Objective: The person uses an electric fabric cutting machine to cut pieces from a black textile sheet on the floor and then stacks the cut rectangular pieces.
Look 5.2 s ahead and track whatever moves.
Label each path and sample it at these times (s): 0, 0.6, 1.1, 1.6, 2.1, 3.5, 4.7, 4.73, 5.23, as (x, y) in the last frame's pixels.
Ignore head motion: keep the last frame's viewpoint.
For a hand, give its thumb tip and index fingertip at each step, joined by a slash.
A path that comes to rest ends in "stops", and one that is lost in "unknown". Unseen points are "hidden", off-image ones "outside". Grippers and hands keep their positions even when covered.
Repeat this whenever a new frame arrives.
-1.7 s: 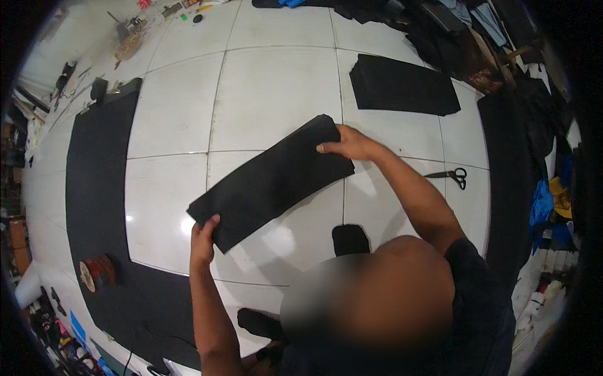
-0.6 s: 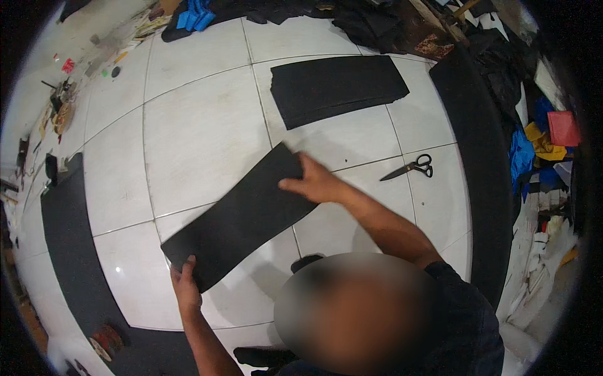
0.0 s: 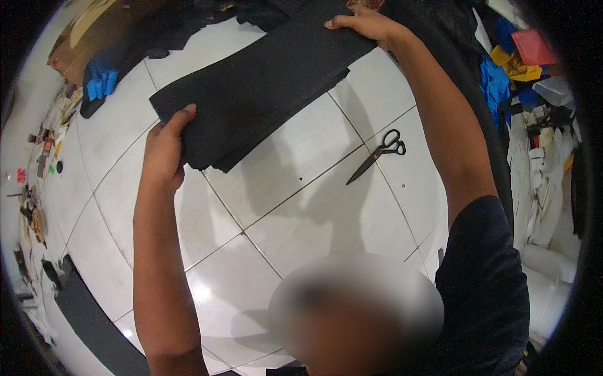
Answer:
stack of black fabric rectangles: (264, 83) (262, 97) (256, 94) stops
black fabric rectangle: outside outside outside outside outside outside (188, 329) stops
left hand: (193, 107)/(195, 116) (203, 119)/(207, 127) (105, 271)/(105, 260) outside outside outside (224, 375)/outside (224, 375)/outside outside/(217, 373)
right hand: (328, 27)/(349, 10) (315, 43)/(320, 50) (352, 22)/(363, 20) (186, 331)/(179, 317) (231, 367)/(215, 349) (222, 367)/(218, 358) (191, 299)/(185, 289) stops

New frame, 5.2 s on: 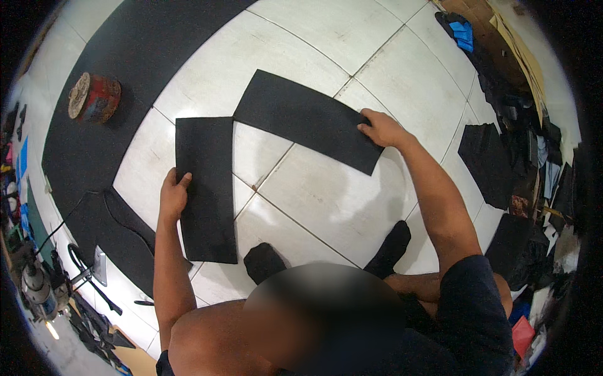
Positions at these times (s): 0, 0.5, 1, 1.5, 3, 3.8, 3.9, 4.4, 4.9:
black fabric rectangle: (309, 118) (343, 136) (345, 138) (346, 140) (282, 99) hidden hidden hidden hidden
black fabric rectangle: (206, 188) (219, 173) (227, 177) (227, 181) (189, 159) (279, 102) (278, 103) (261, 106) (261, 106)
black fabric rectangle: (130, 235) (130, 235) (130, 235) (130, 235) (130, 235) (130, 235) (130, 235) (130, 235) (140, 246)
left hand: (187, 173)/(185, 168) (205, 160)/(203, 152) (208, 166)/(208, 160) (208, 172)/(210, 164) (176, 185)/(170, 172) (201, 180)/(192, 171) (187, 214)/(182, 209) (142, 271)/(135, 275) (149, 270)/(144, 279)
right hand: (362, 126)/(364, 118) (393, 147)/(392, 141) (393, 148)/(393, 143) (393, 151)/(393, 146) (254, 203)/(257, 168) (329, 110)/(333, 104) (330, 110)/(334, 102) (302, 135)/(302, 122) (182, 251)/(183, 223)

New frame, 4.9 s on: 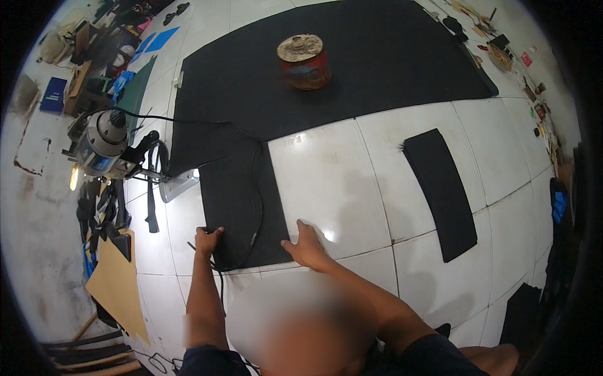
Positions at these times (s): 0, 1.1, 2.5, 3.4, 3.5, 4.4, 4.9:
black fabric rectangle: (245, 207) (241, 208) (431, 212) (437, 192) stops
black power cord: (259, 202) (259, 202) (259, 202) (273, 216) (274, 216) (208, 223) (208, 223)
left hand: (222, 228)/(206, 229) (215, 233)/(213, 234) (401, 178)/(392, 163) (266, 250)/(258, 248) (263, 251)/(257, 250) (245, 245)/(234, 246) (249, 245)/(246, 245)
right hand: (285, 242)/(301, 221) (269, 231)/(284, 223) (459, 246)/(458, 235) (471, 209)/(475, 201) (470, 211)/(472, 204) (408, 247)/(407, 240) (363, 277)/(362, 273)

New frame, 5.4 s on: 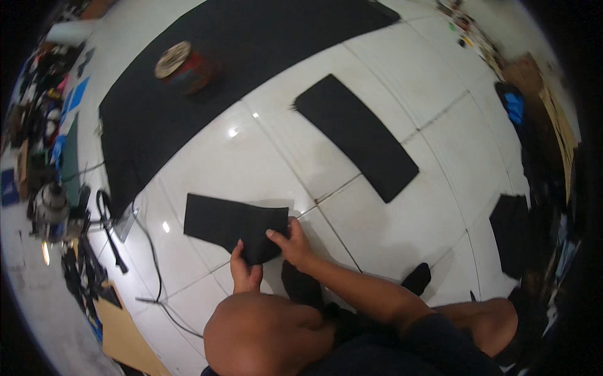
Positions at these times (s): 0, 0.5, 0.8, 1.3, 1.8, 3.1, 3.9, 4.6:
black fabric rectangle: (237, 225) (295, 194) (360, 135) (362, 136) (361, 142) (354, 147) (351, 186) (364, 171)
left hand: (243, 242)/(250, 235) (235, 186)/(242, 178) (301, 105)/(299, 96) (299, 87)/(282, 84) (324, 93)/(306, 91) (308, 108)/(304, 116) (295, 178)/(289, 161) (295, 173)/(289, 151)
right hand: (269, 233)/(270, 224) (344, 202)/(349, 185) (407, 171)/(411, 166) (404, 173)/(404, 180) (395, 176)/(397, 185) (399, 166)/(394, 172) (398, 198)/(410, 190) (405, 203)/(420, 188)

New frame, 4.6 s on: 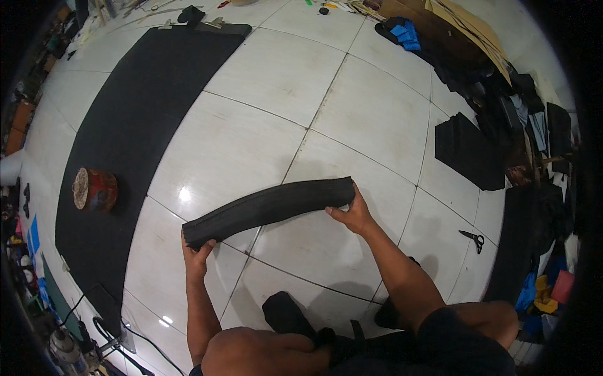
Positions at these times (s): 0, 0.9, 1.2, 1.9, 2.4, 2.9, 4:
black fabric rectangle: (269, 206) (277, 184) (278, 183) (275, 184) (276, 186) (322, 174) (501, 151)
left hand: (213, 240)/(200, 224) (226, 230)/(208, 214) (222, 223)/(205, 210) (224, 225)/(212, 212) (224, 224)/(214, 213) (248, 190)/(240, 178) (480, 116)/(465, 115)
right hand: (328, 209)/(337, 184) (328, 204)/(339, 183) (332, 199)/(344, 177) (331, 196)/(339, 181) (332, 197)/(339, 184) (380, 164)/(392, 150) (517, 157)/(513, 160)

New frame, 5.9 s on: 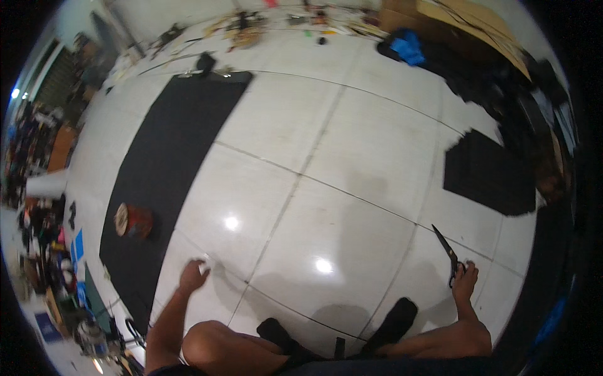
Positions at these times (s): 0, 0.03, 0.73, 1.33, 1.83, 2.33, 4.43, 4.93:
black scissors: (451, 257) (447, 250) (410, 245) (503, 150) (478, 134) (478, 134) hidden hidden
left hand: (208, 271)/(203, 262) (211, 284)/(205, 276) (249, 327)/(230, 324) (248, 332)/(229, 328) (227, 325)/(230, 323) unknown
right hand: (461, 267)/(468, 263) (457, 265)/(465, 259) (421, 263)/(423, 242) (502, 160)/(511, 153) (485, 201)/(481, 180) (524, 315)/(519, 288) outside outside

